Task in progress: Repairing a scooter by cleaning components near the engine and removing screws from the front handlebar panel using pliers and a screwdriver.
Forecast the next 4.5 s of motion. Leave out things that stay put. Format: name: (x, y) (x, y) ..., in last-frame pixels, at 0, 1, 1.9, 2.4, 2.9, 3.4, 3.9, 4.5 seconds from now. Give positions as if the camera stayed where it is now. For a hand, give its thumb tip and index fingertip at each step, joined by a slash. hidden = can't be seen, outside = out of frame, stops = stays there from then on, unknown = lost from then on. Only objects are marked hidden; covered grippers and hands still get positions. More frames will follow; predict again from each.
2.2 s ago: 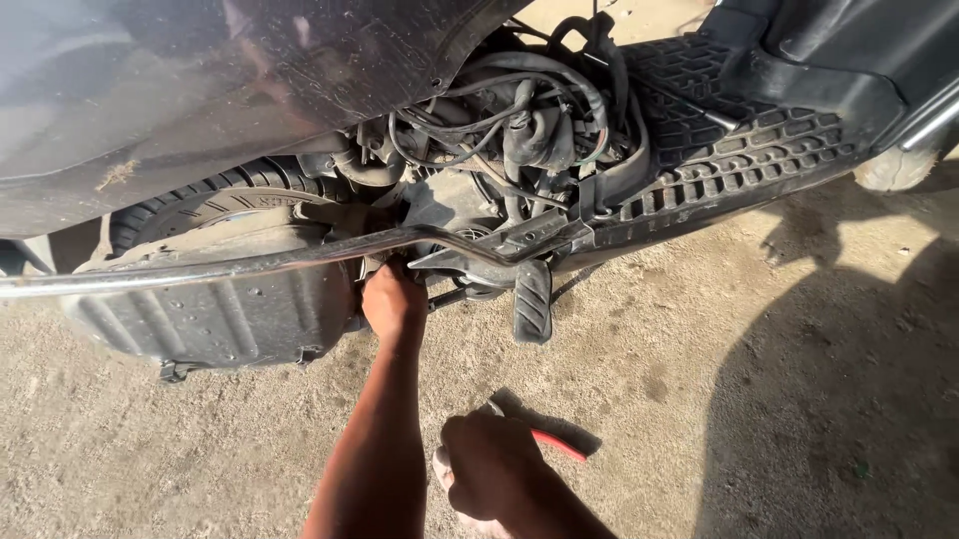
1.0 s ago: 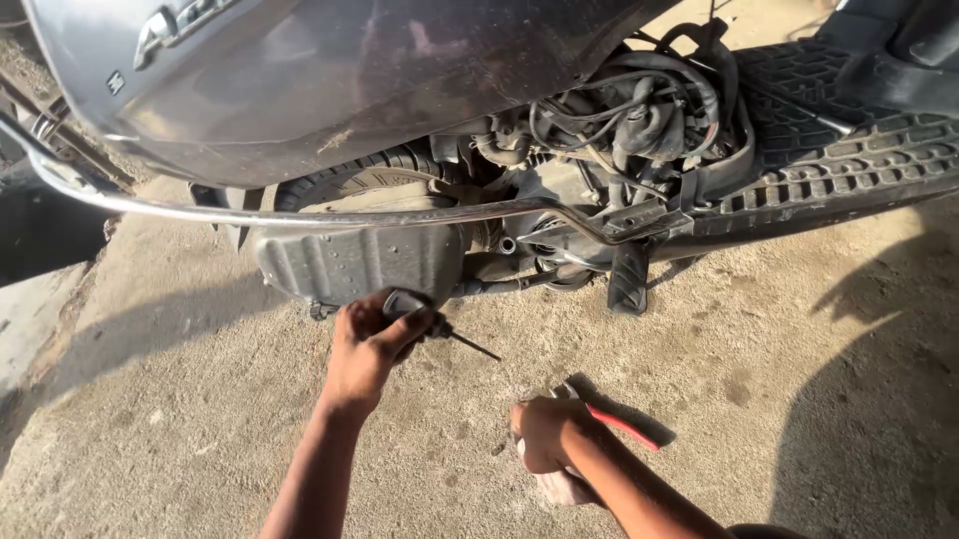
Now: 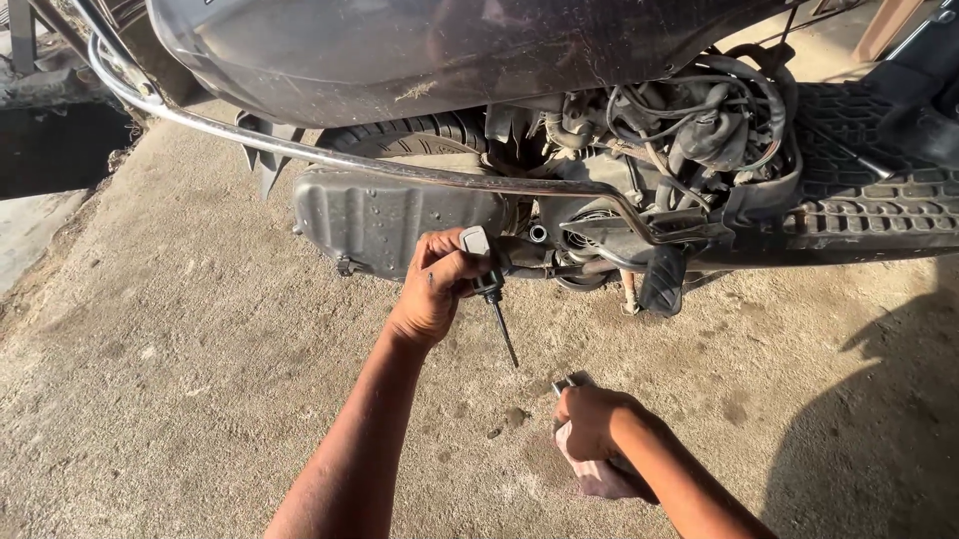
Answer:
black oil dipstick with grey cap: (489, 286) (461, 285) (458, 287) (474, 289) (471, 288) (476, 290) (469, 289) (456, 291)
pinkish-white rag: (595, 472) (550, 377) (556, 375) (551, 379) (553, 380) stops
left hand: (479, 264)/(486, 268) (448, 257)/(451, 262) (447, 260)/(450, 266) (466, 261)/(477, 268) (464, 256)/(470, 268) (469, 258)/(475, 270) (462, 259)/(466, 272) (447, 264)/(453, 272)
right hand: (584, 442)/(564, 435) (547, 395)/(502, 383) (550, 391)/(506, 378) (543, 398)/(500, 378) (550, 395)/(506, 377) (552, 394)/(502, 373) (564, 394)/(510, 378) (564, 396)/(510, 381)

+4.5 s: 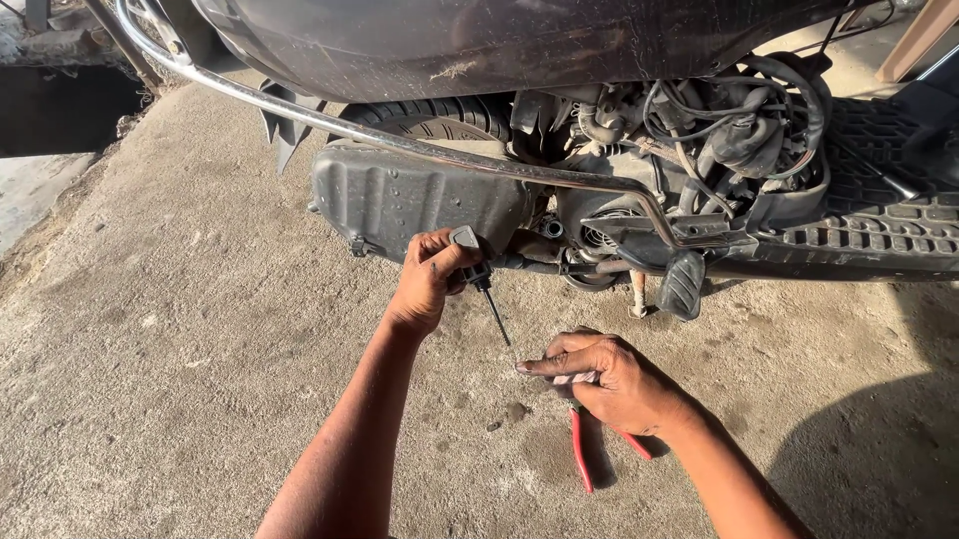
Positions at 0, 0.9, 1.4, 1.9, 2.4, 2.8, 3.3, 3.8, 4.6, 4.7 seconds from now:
black oil dipstick with grey cap: (479, 279) (466, 279) (467, 280) (466, 282) (466, 282) (503, 253) (539, 230) (551, 225) hidden hidden
pinkish-white rag: (575, 377) hidden hidden hidden hidden (646, 295) (635, 297) stops
left hand: (472, 250)/(477, 259) (458, 252)/(464, 259) (460, 254)/(464, 264) (459, 256)/(465, 263) (460, 257)/(463, 267) (500, 246)/(500, 254) (544, 235)/(542, 224) (559, 237)/(548, 235) (558, 233)/(552, 251) (553, 242)/(550, 251)
right hand: (579, 390)/(526, 372) (579, 345)/(527, 318) (582, 341)/(534, 310) (588, 341)/(542, 307) (589, 341)/(545, 310) (648, 296)/(621, 258) (629, 306)/(609, 283) stops

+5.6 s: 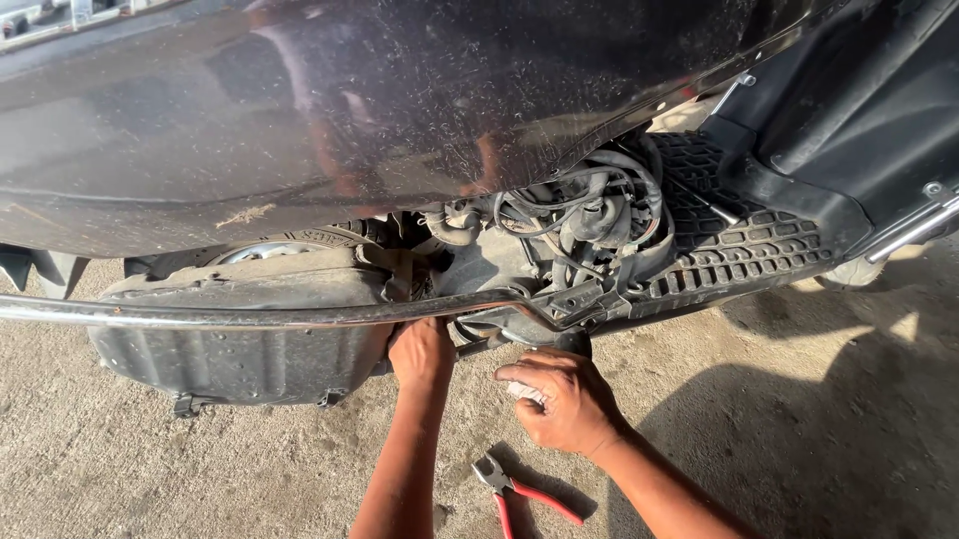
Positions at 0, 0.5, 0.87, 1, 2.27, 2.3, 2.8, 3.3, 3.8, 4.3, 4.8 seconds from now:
black oil dipstick with grey cap: hidden hidden hidden hidden hidden hidden (436, 307) (436, 333) (427, 311) stops
pinkish-white rag: (526, 392) (527, 392) (526, 391) (525, 392) (531, 385) (532, 383) (533, 385) (530, 384) (448, 449) (447, 491) hidden
left hand: (426, 330)/(430, 333) (424, 336)/(427, 333) (428, 313)/(432, 335) (426, 322)/(426, 333) (447, 315)/(443, 333) (449, 315)/(444, 335) (445, 300)/(452, 315) (467, 335)/(462, 341) (401, 403)/(453, 426) (438, 430)/(445, 442) (378, 450)/(345, 463)
right hand: (528, 395)/(504, 377) (526, 395)/(503, 375) (528, 394)/(504, 376) (528, 393)/(504, 376) (530, 372)/(510, 365) (533, 368)/(512, 362) (529, 383)/(507, 369) (527, 387)/(510, 370) (447, 439)/(469, 370) (473, 504)/(462, 487) (433, 534)/(395, 520)

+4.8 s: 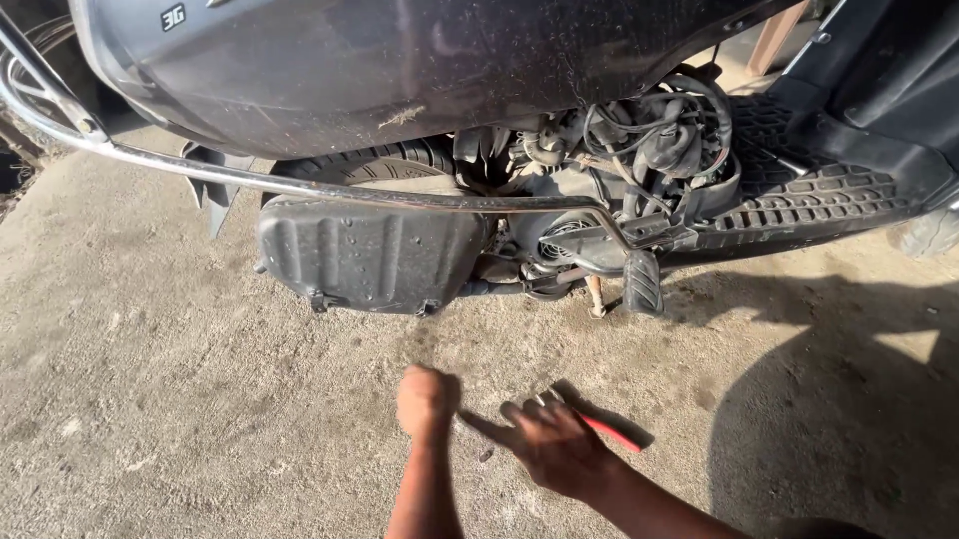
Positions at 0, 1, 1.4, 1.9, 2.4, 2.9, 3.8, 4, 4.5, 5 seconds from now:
pinkish-white rag: hidden hidden hidden (501, 410) (469, 403) (481, 386) (463, 378) (431, 397) (446, 404) (456, 403)
red-handled pliers: (592, 424) (555, 433) (562, 446) (540, 315) (507, 305) (491, 298) (488, 288) (508, 334) (573, 420) (499, 313)
left hand: (454, 372)/(425, 383) (470, 354)/(451, 364) (480, 349)/(466, 357) (521, 382)/(539, 367) (492, 355)/(511, 346) (483, 291)/(482, 325) (506, 308)/(458, 291) (480, 356)/(448, 351) (485, 372)/(457, 379) (493, 374)/(464, 376)
right hand: (507, 432)/(475, 416) (553, 453)/(567, 452) (542, 436)/(554, 449) (545, 341)/(532, 324) (494, 293)/(503, 297) (479, 282)/(484, 289) (504, 273)/(480, 278) (491, 332)/(489, 337) (575, 442)/(570, 435) (499, 339)/(474, 314)

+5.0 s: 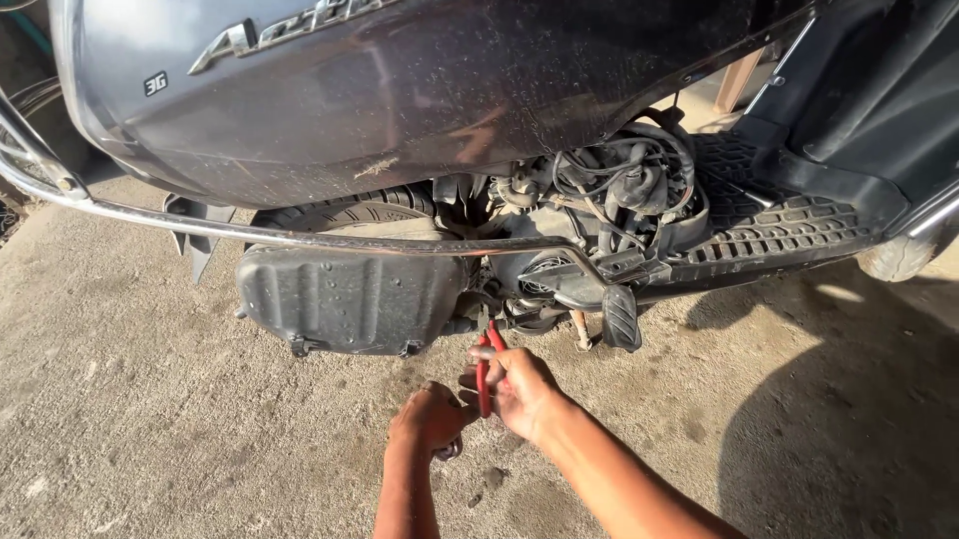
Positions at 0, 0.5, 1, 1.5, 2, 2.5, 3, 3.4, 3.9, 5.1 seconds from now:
pinkish-white rag: (448, 446) (446, 453) (439, 458) (439, 458) (438, 460) (432, 462) (433, 461) (441, 465) (473, 410) (502, 361)
red-handled pliers: (489, 352) (483, 326) (476, 329) (475, 329) (475, 322) (465, 320) (463, 333) (542, 465) (575, 459) (575, 459)
left hand: (485, 414)/(456, 417) (481, 420)/(452, 421) (475, 423)/(446, 427) (473, 421)/(444, 423) (471, 422)/(442, 427) (468, 424)/(438, 425) (468, 422)/(436, 422) (469, 433)/(440, 437) (458, 370)/(468, 386) (504, 341)/(512, 341)
right hand: (489, 378)/(464, 353) (480, 346)/(466, 323) (466, 339)/(459, 329) (471, 341)/(461, 324) (477, 337)/(463, 328) (470, 344)/(461, 318) (465, 358)/(459, 333) (531, 468)/(537, 475) (559, 407)/(528, 361) (546, 395)/(542, 395)

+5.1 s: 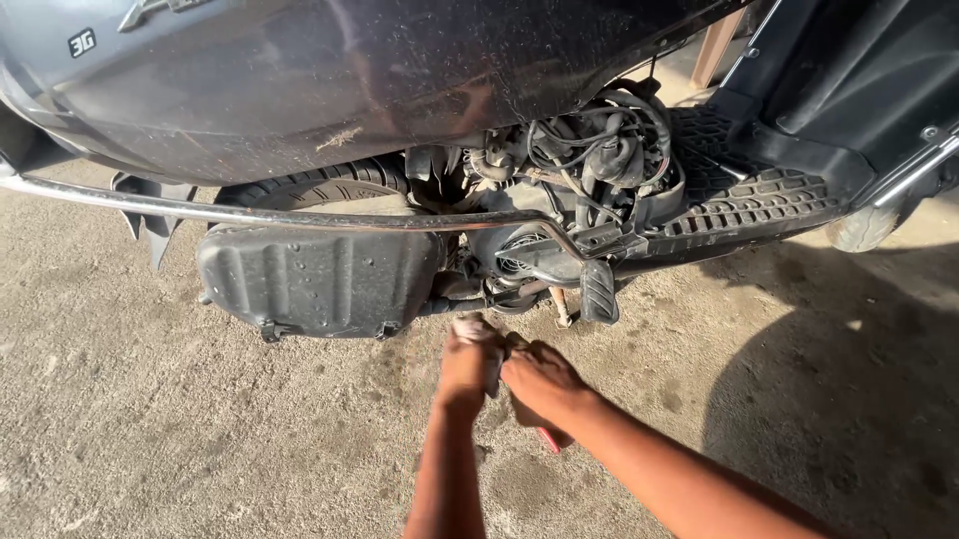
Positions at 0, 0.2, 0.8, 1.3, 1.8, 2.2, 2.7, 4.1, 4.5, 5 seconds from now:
pinkish-white rag: (477, 341) (457, 334) (482, 333) (444, 374) (393, 407) (491, 398) (427, 398) (453, 358) (499, 337) (508, 359)
left hand: (478, 321)/(487, 321) (479, 329)/(465, 327) (489, 313)/(477, 307) (446, 308)/(445, 320) (399, 361)/(399, 383) (500, 346)/(497, 362) (409, 352)/(417, 390) (464, 339)/(466, 351) (525, 325)/(491, 322) (518, 355)/(491, 337)
right hand: (522, 374)/(518, 374) (514, 392)/(509, 393) (520, 377)/(506, 368) (510, 403)/(517, 409) (481, 422)/(430, 415) (498, 456)/(516, 441) (537, 428)/(499, 438) (496, 408)/(482, 370) (554, 361)/(553, 342) (557, 371)/(559, 344)

